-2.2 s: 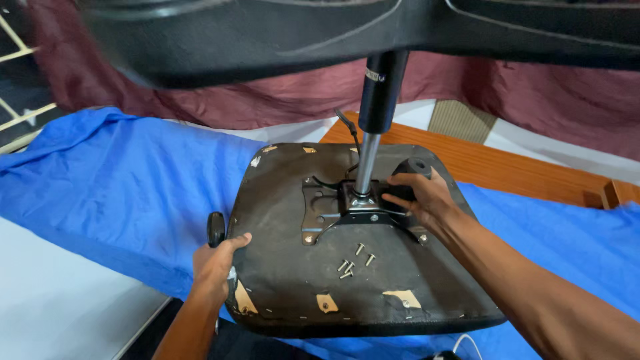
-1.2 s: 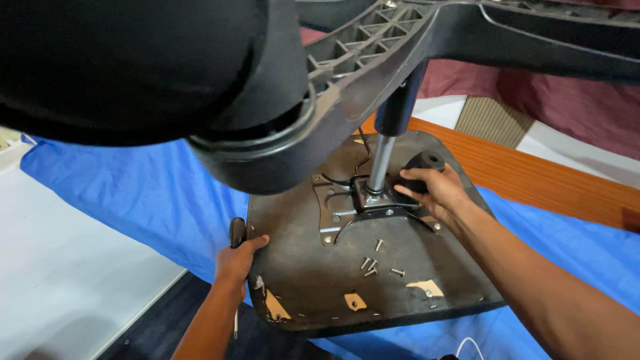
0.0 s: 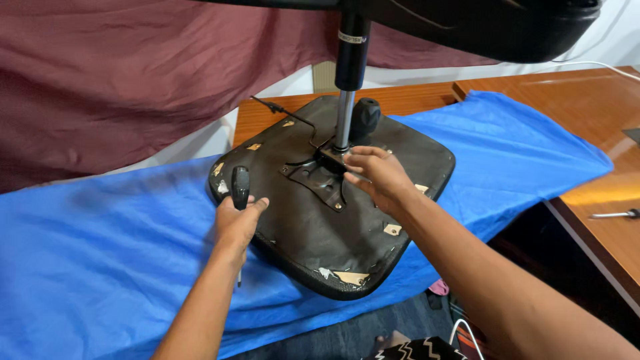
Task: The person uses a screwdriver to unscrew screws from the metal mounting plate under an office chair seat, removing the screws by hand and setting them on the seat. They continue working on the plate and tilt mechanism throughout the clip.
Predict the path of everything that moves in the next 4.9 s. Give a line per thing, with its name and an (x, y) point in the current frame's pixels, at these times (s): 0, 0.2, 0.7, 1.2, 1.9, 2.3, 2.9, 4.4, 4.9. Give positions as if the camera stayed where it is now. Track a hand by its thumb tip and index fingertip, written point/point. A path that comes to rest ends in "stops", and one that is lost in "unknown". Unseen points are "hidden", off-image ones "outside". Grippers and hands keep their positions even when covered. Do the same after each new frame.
large black-handled screwdriver: (240, 210) (253, 204) (290, 194) (317, 158) (336, 159) (337, 157) (334, 151) (339, 143) (351, 150)
left hand: (265, 199)/(253, 199) (273, 196)/(266, 195) (300, 195)/(299, 181) (320, 170)/(319, 148) (326, 186)/(328, 180) (325, 189)/(325, 180) (321, 184)/(319, 178) (316, 192)/(317, 179) (286, 177)/(282, 156)
right hand: (349, 158)/(351, 150) (337, 171)/(334, 166) (324, 192)/(318, 185) (319, 147)/(324, 131) (337, 147)/(345, 125) (332, 139)/(342, 114) (332, 135)/(337, 107) (346, 129)/(352, 102) (356, 134)/(361, 106)

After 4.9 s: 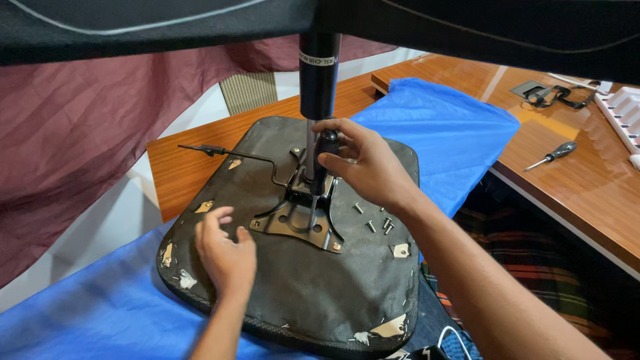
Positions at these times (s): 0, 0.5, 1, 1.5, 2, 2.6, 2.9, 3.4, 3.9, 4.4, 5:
large black-handled screwdriver: (320, 180) (361, 167) (390, 170) (385, 168) (368, 171) (321, 199) stops
small metal screw: (371, 227) (371, 227) (371, 229) (372, 231) (297, 221) (253, 224) (253, 218) (256, 217) (259, 219) (271, 219) (258, 219)
left hand: (243, 231)/(231, 210) (329, 229)/(332, 222) (368, 230)/(365, 221) (369, 235)/(364, 226) (293, 223)/(290, 215) (251, 222)/(246, 213) (251, 217)/(248, 208) (255, 216)/(253, 206) (258, 216)/(255, 207) (269, 217)/(265, 208) (255, 215)/(252, 208)
right hand: (321, 161)/(315, 130) (368, 143)/(362, 115) (402, 146)/(400, 122) (396, 145)/(395, 121) (381, 148)/(377, 124) (321, 186)/(313, 156) (324, 185)/(317, 153) (325, 187)/(321, 157) (318, 189)/(313, 159) (321, 187)/(315, 155) (317, 182)/(311, 150)

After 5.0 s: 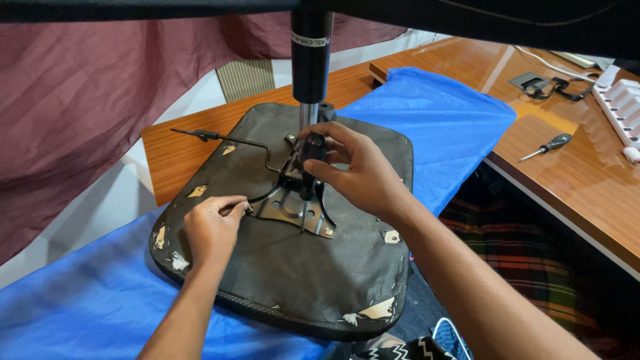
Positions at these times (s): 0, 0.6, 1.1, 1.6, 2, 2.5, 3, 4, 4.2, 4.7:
large black-handled screwdriver: (308, 184) (307, 184) (307, 184) (307, 186) (307, 185) (266, 153) (253, 163) (249, 159) (242, 159) (238, 157)
left hand: (245, 204)/(241, 197) (247, 206)/(244, 201) (248, 208)/(246, 201) (249, 207)/(246, 203) (248, 205)/(248, 201) (254, 204)/(248, 199) stops
right hand: (306, 168)/(299, 136) (302, 169)/(297, 136) (302, 170)/(296, 137) (301, 172)/(296, 139) (300, 170)/(295, 136) (266, 136)/(269, 101) (248, 150)/(249, 115) (227, 126)/(235, 100) (222, 125)/(221, 104) (223, 127)/(220, 100)

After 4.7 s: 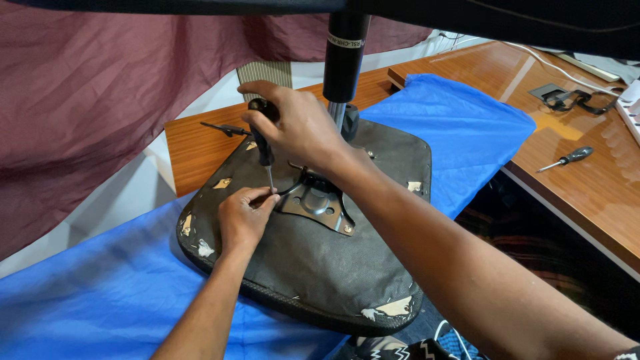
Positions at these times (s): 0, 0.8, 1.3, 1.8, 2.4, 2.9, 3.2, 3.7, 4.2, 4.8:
large black-handled screwdriver: (264, 148) (265, 151) (264, 153) (268, 149) (269, 151) (267, 151) (267, 150) (271, 152) (274, 153) (276, 154)
right hand: (253, 118)/(251, 93) (243, 116)/(243, 94) (234, 131)/(260, 114) (248, 123)/(262, 109) (256, 118)/(269, 118) (252, 124)/(254, 99) (255, 124)/(264, 93) (255, 132)/(276, 90) (257, 123)/(276, 121) (251, 125)/(273, 118)

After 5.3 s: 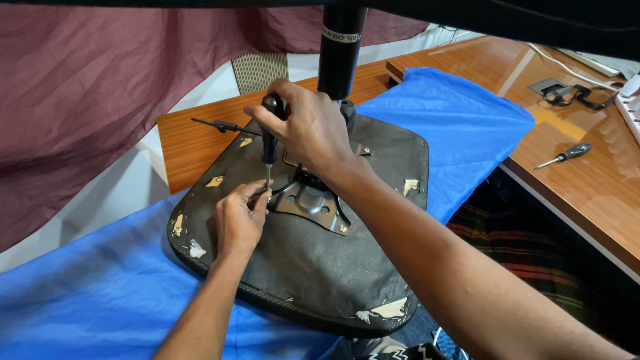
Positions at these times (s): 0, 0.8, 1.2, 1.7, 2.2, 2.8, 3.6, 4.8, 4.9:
large black-handled screwdriver: (269, 146) (264, 153) (260, 151) (263, 151) (266, 150) (260, 155) (254, 158) (273, 148) (277, 147)
left hand: (269, 193)/(269, 180) (271, 193)/(271, 184) (267, 193)/(271, 182) (269, 193)/(271, 184) (265, 194)/(257, 176) (264, 198)/(258, 194) (266, 201)/(263, 192) (268, 199)/(263, 187) (268, 199)/(266, 186)
right hand: (250, 110)/(275, 107) (241, 114)/(233, 94) (234, 113)/(239, 95) (244, 117)/(250, 97) (251, 109)/(244, 90) (249, 126)/(240, 114) (235, 134)/(230, 110) (257, 116)/(269, 103) (266, 113)/(276, 104)

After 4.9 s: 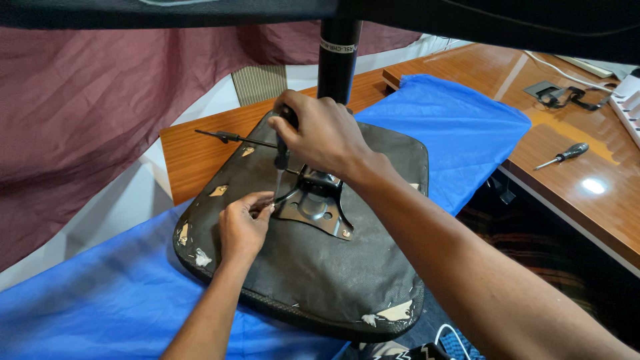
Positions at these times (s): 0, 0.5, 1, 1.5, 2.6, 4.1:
large black-handled screwdriver: (282, 154) (277, 154) (275, 158) (274, 158) (276, 159) (264, 158)
left hand: (273, 205)/(270, 192) (268, 206)/(265, 190) (272, 208)/(259, 182) (271, 205)/(260, 182) (269, 207)/(261, 186) (273, 198)/(267, 191)
right hand: (271, 121)/(280, 112) (266, 122)/(273, 112) (264, 126)/(270, 118) (262, 127)/(269, 117) (259, 123)/(277, 124) (249, 135)/(243, 110)

